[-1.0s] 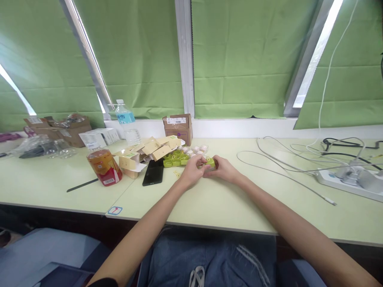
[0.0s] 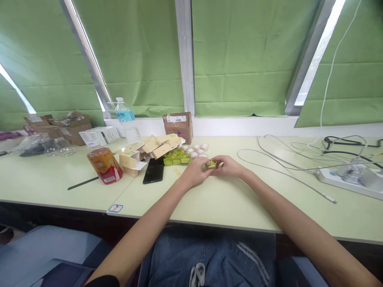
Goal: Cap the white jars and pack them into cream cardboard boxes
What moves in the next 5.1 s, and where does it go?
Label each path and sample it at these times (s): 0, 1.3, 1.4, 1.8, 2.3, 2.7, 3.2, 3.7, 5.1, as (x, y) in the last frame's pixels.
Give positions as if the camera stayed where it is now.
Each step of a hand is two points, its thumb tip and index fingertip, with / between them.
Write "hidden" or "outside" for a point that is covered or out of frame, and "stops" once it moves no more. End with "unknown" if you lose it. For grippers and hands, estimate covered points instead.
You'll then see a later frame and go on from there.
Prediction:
cream cardboard box: (136, 164) (136, 164) (136, 164) (136, 164) (136, 164) (136, 164) (136, 164) (136, 164) (134, 152)
left hand: (213, 170)/(209, 169) (207, 161)/(207, 164) (207, 161)/(207, 164) (205, 161)/(205, 163) (204, 160)/(204, 162) (204, 160)/(204, 162) (207, 160)/(207, 162) (186, 149)/(187, 147) (134, 158)/(137, 148)
right hand: (212, 173)/(208, 168) (204, 172)/(205, 171) (204, 172)/(205, 171) (202, 173)/(205, 172) (201, 173)/(209, 173) (201, 173)/(206, 172) (203, 170)/(206, 167) (202, 171)/(204, 162) (204, 168)/(203, 158)

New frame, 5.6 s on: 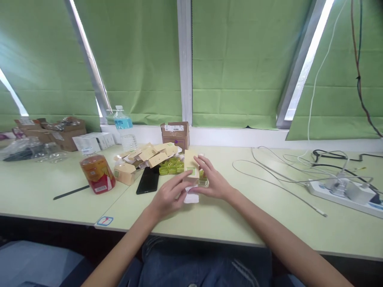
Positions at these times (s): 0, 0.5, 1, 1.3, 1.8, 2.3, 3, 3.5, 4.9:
cream cardboard box: (191, 168) (191, 174) (185, 173) (184, 174) (184, 175) (179, 172) (183, 176) stops
left hand: (184, 190)/(193, 185) (191, 195)/(184, 166) (191, 188)/(187, 171) (189, 184)/(185, 170) (189, 184)/(185, 171) (182, 179)/(178, 167) (180, 175)/(182, 168) (180, 175)/(182, 168) (187, 187)/(184, 172)
right hand: (190, 191)/(193, 158) (192, 191)/(190, 164) (192, 188)/(184, 167) (191, 192)/(184, 167) (192, 189)/(185, 169) (188, 184)/(188, 172) (192, 183)/(184, 180) (189, 185)/(183, 183) (190, 185)/(186, 170)

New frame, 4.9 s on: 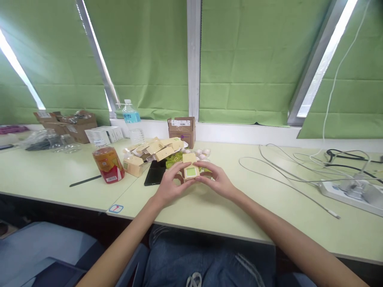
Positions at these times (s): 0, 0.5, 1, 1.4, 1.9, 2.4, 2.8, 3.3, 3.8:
green plastic case: hidden hidden hidden hidden hidden hidden (212, 170) (206, 160) (205, 167)
cream cardboard box: (190, 167) (202, 179) (202, 177) (199, 178) (196, 179) (198, 180) (201, 181) stops
left hand: (194, 180)/(191, 165) (206, 208)/(204, 170) (204, 194)/(199, 164) (203, 191)/(199, 164) (205, 192)/(199, 170) (201, 181)/(198, 175) (201, 186)/(201, 179) (202, 188)/(202, 178) (202, 187)/(197, 178)
right hand: (197, 178)/(193, 164) (199, 176)/(195, 167) (199, 185)/(196, 167) (198, 188)/(195, 166) (198, 189)/(202, 180) (201, 183)/(204, 180) (208, 176)/(205, 164) (204, 164)/(203, 152) (204, 175)/(200, 163)

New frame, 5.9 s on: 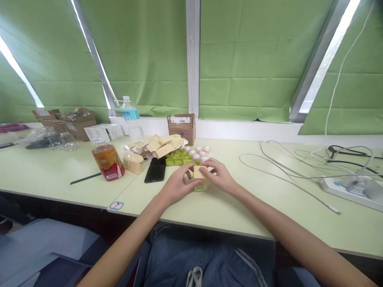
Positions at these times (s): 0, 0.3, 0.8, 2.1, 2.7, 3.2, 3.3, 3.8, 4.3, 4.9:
cream cardboard box: (200, 179) (200, 179) (200, 179) (225, 158) (223, 148) stops
green plastic case: hidden hidden hidden (196, 165) (196, 165) (203, 171) (204, 171) (198, 176) (198, 180) (197, 176)
left hand: (203, 182)/(198, 167) (203, 183)/(197, 168) (202, 180)/(199, 170) (194, 177)/(198, 172) (188, 175)/(188, 170) (190, 179)/(197, 179) (192, 179)/(195, 181) (191, 173)/(193, 175) (195, 176)/(194, 181) (200, 183)/(198, 167)
right hand: (200, 168)/(198, 169) (200, 169)/(198, 171) (199, 172)/(194, 171) (225, 155)/(228, 165) (215, 169)/(212, 170) (203, 177)/(195, 167) (204, 176)/(199, 169) (199, 180)/(195, 180) (196, 176)/(192, 174) (198, 174)/(196, 175)

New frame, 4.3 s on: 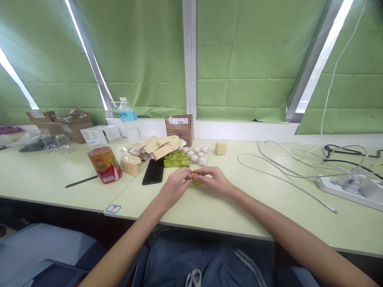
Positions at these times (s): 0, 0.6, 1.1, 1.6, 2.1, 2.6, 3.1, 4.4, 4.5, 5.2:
green plastic case: (196, 182) (195, 178) (196, 183) (195, 182) (194, 177) (194, 177) (194, 175) stops
left hand: (194, 177)/(193, 182) (199, 184)/(197, 168) (201, 190)/(198, 170) (200, 191)/(197, 170) (197, 184)/(197, 167) (198, 184)/(197, 169) (197, 184)/(197, 169) (197, 181)/(195, 169) stops

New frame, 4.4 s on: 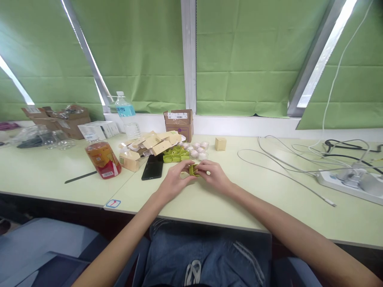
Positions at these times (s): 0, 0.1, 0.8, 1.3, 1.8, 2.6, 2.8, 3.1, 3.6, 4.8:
left hand: (196, 176)/(195, 164) (196, 176)/(195, 165) (195, 175)/(194, 164) (196, 176)/(195, 167) (195, 174)/(192, 165) (196, 173)/(196, 165) (194, 174)/(195, 171) (193, 177)/(190, 178) (192, 176)/(192, 177) (189, 172)/(192, 169)
right hand: (196, 171)/(193, 174) (196, 171)/(192, 174) (197, 171)/(193, 168) (195, 172)/(192, 172) (198, 169)/(199, 159) (197, 170)/(197, 167) (196, 173)/(193, 171) (197, 175)/(192, 174) (197, 174)/(192, 173) (196, 174)/(191, 165)

